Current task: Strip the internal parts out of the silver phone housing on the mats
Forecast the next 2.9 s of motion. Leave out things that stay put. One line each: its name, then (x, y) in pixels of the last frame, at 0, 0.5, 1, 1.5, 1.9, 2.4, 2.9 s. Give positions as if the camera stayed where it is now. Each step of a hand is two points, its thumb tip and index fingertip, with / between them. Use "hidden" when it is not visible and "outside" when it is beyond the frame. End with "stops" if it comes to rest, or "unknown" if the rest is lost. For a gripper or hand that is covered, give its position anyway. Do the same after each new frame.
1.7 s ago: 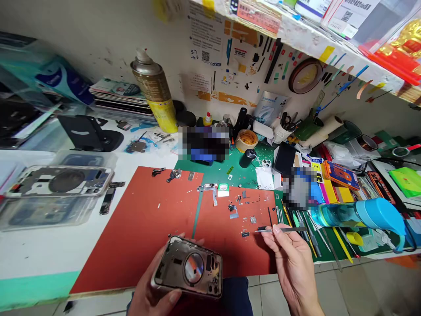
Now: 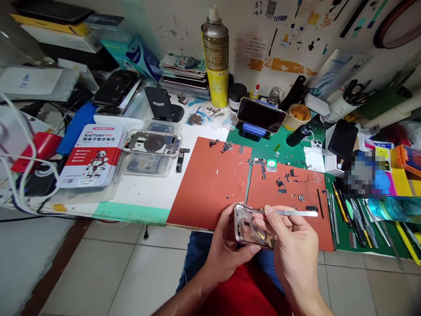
silver phone housing: (255, 227) (256, 228) (255, 228) (255, 228) (255, 229) (254, 251) (257, 256)
metal tweezers: (286, 212) (284, 212) (284, 213) (284, 212) (289, 213) (269, 219) (268, 219)
left hand: (259, 248)/(242, 207) (260, 252)/(243, 209) (260, 254)/(243, 209) (260, 254)/(242, 210) (256, 248)/(241, 206) (249, 251)/(249, 208) (254, 256)/(253, 209)
right hand: (269, 208)/(271, 209) (267, 207)/(269, 209) (267, 207)/(268, 209) (266, 207)/(269, 211) (276, 212)/(278, 210) (257, 215)/(250, 225) (257, 216)/(249, 225)

